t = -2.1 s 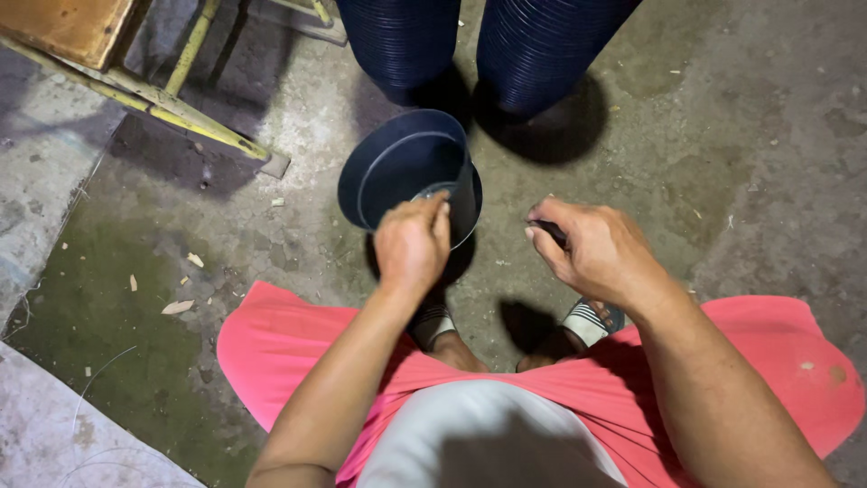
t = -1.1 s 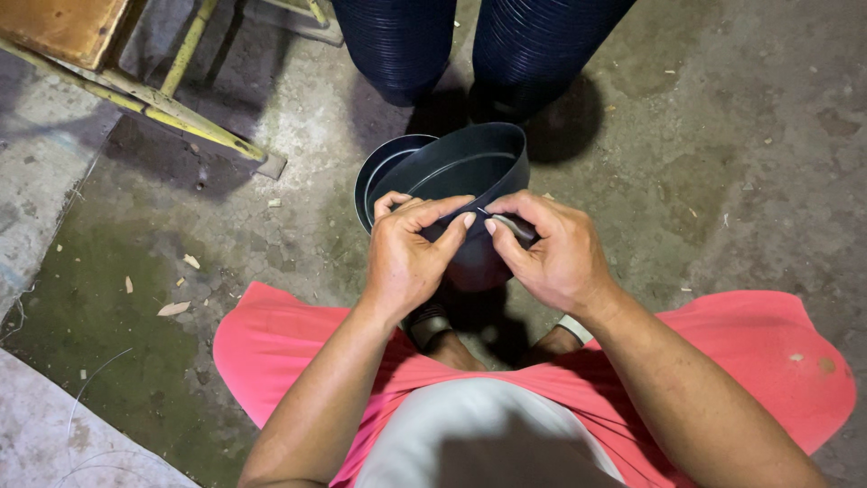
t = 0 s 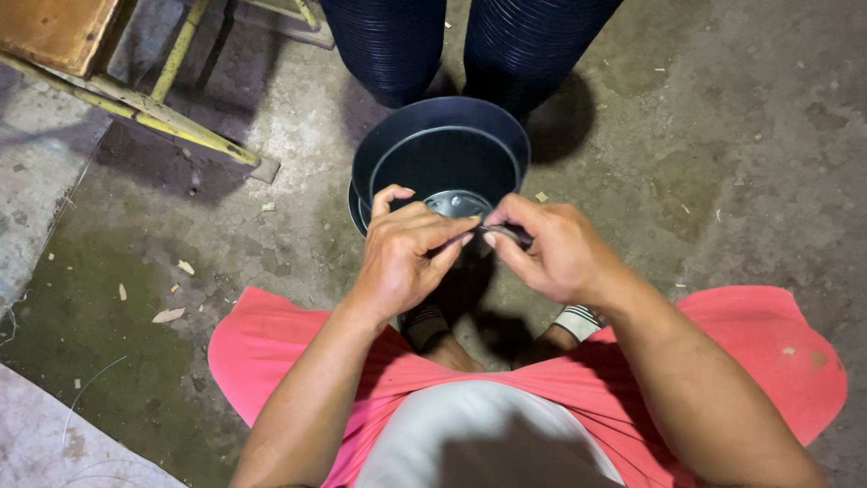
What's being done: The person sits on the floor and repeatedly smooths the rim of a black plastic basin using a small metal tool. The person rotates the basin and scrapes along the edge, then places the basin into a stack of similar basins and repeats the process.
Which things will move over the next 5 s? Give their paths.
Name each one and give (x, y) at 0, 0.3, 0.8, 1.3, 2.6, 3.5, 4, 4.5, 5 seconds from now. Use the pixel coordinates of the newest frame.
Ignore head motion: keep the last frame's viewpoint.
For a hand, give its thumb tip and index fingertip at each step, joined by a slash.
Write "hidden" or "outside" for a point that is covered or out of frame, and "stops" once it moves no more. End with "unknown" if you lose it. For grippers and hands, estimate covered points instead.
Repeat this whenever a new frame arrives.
small dark-handled metal tool: (507, 235) (558, 196) (612, 150) (635, 144) (496, 247) (508, 247) (576, 193) (621, 155) (593, 169)
black plastic basin: (442, 174) (421, 158) (481, 163) (509, 195) (450, 215) (437, 188) (429, 172) (496, 196) (472, 174)
left hand: (464, 244)/(473, 224) (450, 222)/(454, 203) (485, 277)/(501, 250) (453, 313)/(477, 292) (455, 238)/(456, 219) (470, 251)/(480, 226) (478, 260)/(490, 227) (479, 307)/(493, 290) (468, 280)/(477, 265)
right hand: (493, 242)/(495, 228) (551, 194)/(543, 189) (576, 151)/(589, 167) (598, 146)/(609, 160) (477, 247)/(479, 230) (491, 251)/(494, 234) (545, 197)/(554, 205) (584, 157)/(590, 165) (553, 175)/(564, 179)

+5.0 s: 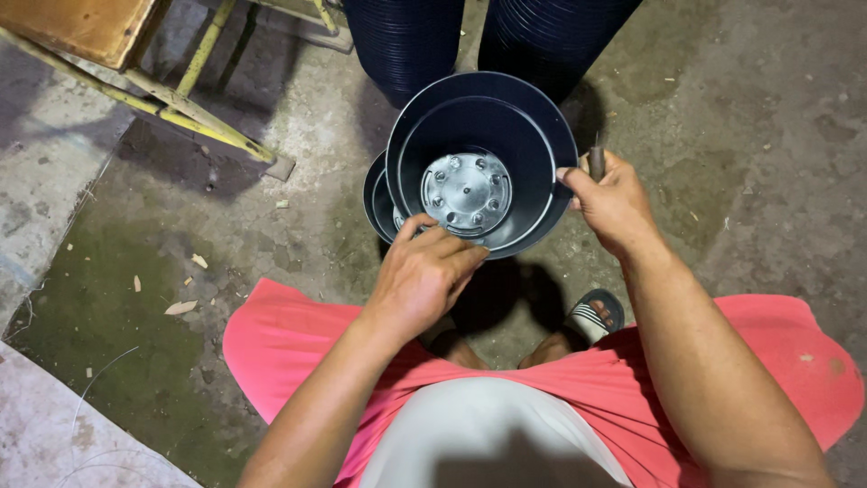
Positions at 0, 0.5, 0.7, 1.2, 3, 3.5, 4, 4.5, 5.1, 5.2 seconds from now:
small dark-handled metal tool: (596, 161) (589, 160) (567, 177) (502, 227) (586, 217) (554, 229) (557, 231) (556, 233) (556, 213) (543, 216)
black plastic basin: (478, 165) (474, 166) (456, 165) (441, 186) (519, 8) outside hidden hidden hidden hidden
black plastic basin: (382, 201) (382, 201) (382, 201) (382, 201) (382, 201) (382, 201) (426, 190) (426, 193) (417, 175) (429, 178)
left hand: (475, 268)/(484, 253) (469, 268)/(479, 251) (468, 238)/(469, 226) (462, 220)/(463, 206) (494, 137)/(521, 114) outside (483, 229)/(473, 230) (483, 225)/(474, 234) (444, 198)/(442, 186) (442, 196)/(439, 182)
right hand: (557, 167)/(568, 171) (553, 165)/(566, 173) (566, 151)/(563, 173) (485, 229)/(484, 209) (574, 229)/(571, 214) (550, 236)/(552, 222) (549, 237)/(553, 223) (546, 239)/(547, 223) (536, 216)/(541, 202) (525, 217)/(528, 202)

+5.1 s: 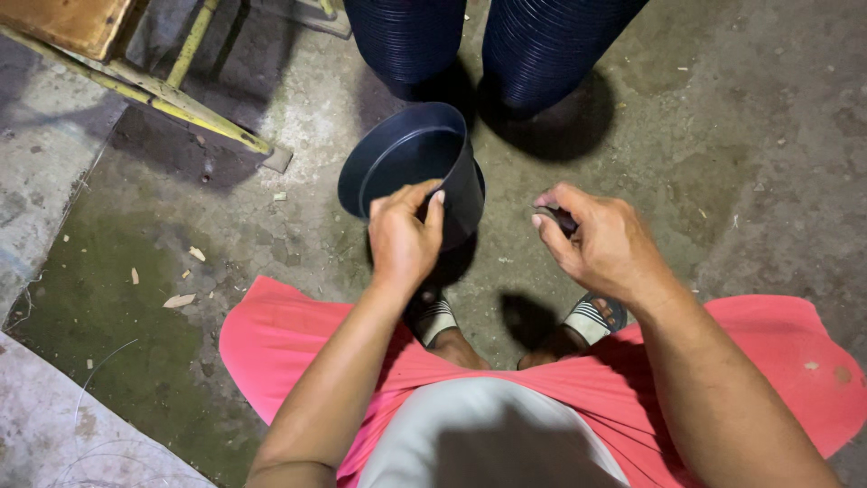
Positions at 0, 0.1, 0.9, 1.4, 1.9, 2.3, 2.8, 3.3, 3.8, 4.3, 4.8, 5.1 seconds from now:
small dark-handled metal tool: (558, 218) (544, 221) (515, 222) (516, 223) (517, 229) (509, 228) (576, 218) (597, 163) (646, 135) (612, 157) (500, 232) (500, 233)
black plastic basin: (412, 176) (424, 180) (452, 190) (452, 191) (453, 190) (446, 182) (457, 169) (471, 149) (526, 186) (501, 180) (449, 197) (449, 198)
left hand: (441, 198)/(439, 186) (439, 197)/(435, 182) (472, 220)/(472, 200) (473, 222)/(473, 202) (480, 232)/(482, 211) (479, 231)/(482, 214) (483, 229)/(486, 213) (508, 256)/(523, 228) (468, 297)/(490, 275) (475, 268)/(483, 255) (457, 222)/(456, 205) (459, 224)/(459, 209)
right hand: (537, 220)/(542, 205) (525, 221)/(528, 205) (495, 222)/(497, 204) (496, 224)/(499, 207) (501, 234)/(508, 217) (491, 233)/(503, 217) (554, 230)/(539, 220) (555, 164)/(571, 170) (604, 133)/(618, 148) (615, 110)/(596, 138) (485, 233)/(484, 210) (485, 236)/(483, 215)

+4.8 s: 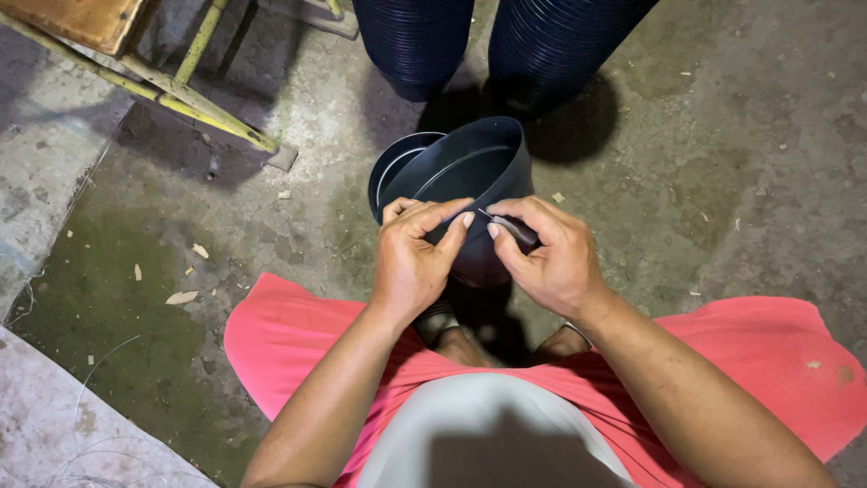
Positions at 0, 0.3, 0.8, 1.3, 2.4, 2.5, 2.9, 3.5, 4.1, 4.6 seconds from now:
small dark-handled metal tool: (512, 228) (513, 230) (518, 232) (514, 228) (622, 151) (585, 168) (578, 172) (575, 169) (499, 227) (496, 228)
black plastic basin: (463, 192) (464, 193) (466, 193) (454, 174) (502, 168) (480, 166) (474, 162) (471, 166) (442, 179) (441, 179)
left hand: (469, 218)/(468, 202) (472, 220)/(471, 205) (481, 225)/(483, 208) (491, 233)/(494, 211) (479, 272)/(496, 249) (486, 263)/(500, 241) (485, 256)/(490, 240) (471, 260)/(481, 243) (459, 211)/(460, 196) (463, 217)/(465, 203)
right hand: (497, 229)/(496, 207) (497, 232)/(496, 211) (502, 238)/(505, 217) (499, 234)/(510, 216) (576, 139)/(591, 153) (538, 162)/(557, 168) (536, 164)/(548, 170) (538, 162)/(548, 173) (482, 227)/(482, 208) (482, 228)/(482, 210)

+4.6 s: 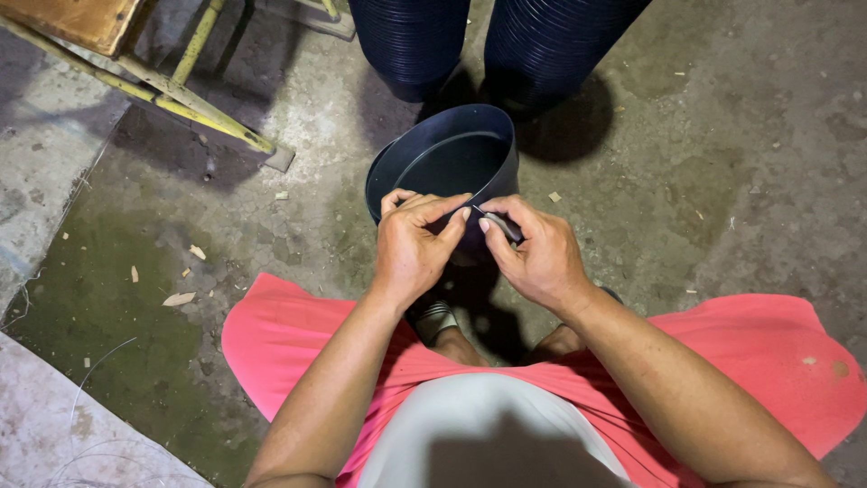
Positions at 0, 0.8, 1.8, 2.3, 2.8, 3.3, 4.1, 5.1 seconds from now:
small dark-handled metal tool: (501, 225) (512, 221) (588, 226) (577, 225) (575, 226) (561, 215) (534, 212) (530, 217)
black plastic basin: (388, 199) (388, 199) (388, 199) (437, 184) (432, 184) (472, 174) (485, 185) (468, 163)
left hand: (468, 214)/(468, 200) (485, 227)/(491, 204) unknown
right hand: (487, 225)/(487, 207) (500, 225)/(508, 207) (581, 235)/(582, 222) (571, 236)/(575, 223) (565, 230)/(566, 215) (543, 217)/(547, 202) (516, 213)/(517, 195) (516, 224)/(520, 210)

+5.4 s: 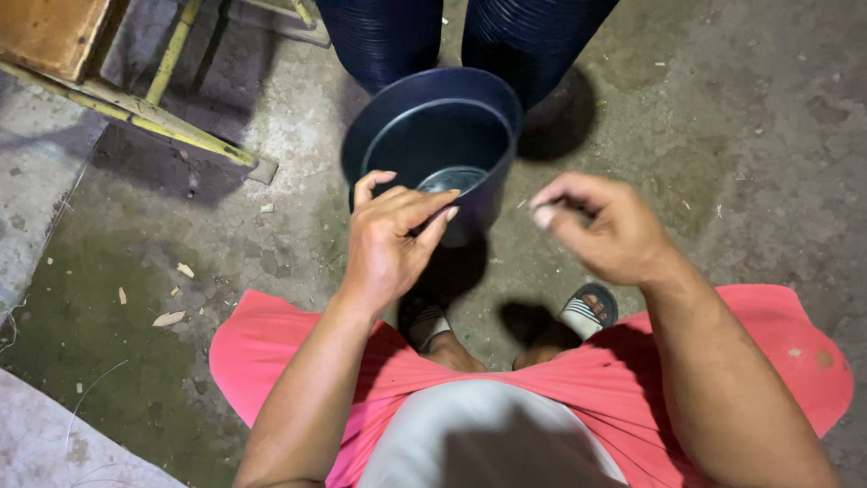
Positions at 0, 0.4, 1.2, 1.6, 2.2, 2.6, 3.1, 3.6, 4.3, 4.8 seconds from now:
small dark-handled metal tool: (569, 209) (566, 178) (626, 136) (533, 193) (499, 234) (497, 233) (491, 243) (543, 237) (608, 147) (546, 185)
black plastic basin: (433, 153) (450, 154) (506, 183) (442, 198) (443, 202) (442, 202) (421, 192) (409, 172) (487, 186) (447, 167)
left hand: (456, 217)/(459, 200) (505, 251)/(517, 216) (449, 291)/(465, 270) (446, 225)/(447, 208) (454, 228)/(455, 208) (457, 229)/(458, 211) (469, 249)/(473, 228) (418, 237)/(428, 219) (465, 281)/(478, 261) (468, 252)/(472, 242)
right hand: (540, 210)/(535, 203) (531, 171)/(541, 181) (586, 127)/(590, 142) (519, 197)/(518, 184) (481, 235)/(480, 215) (480, 234)/(480, 216) (476, 247)/(486, 230) (523, 241)/(519, 229) (559, 134)/(576, 151) (506, 187)/(507, 167)

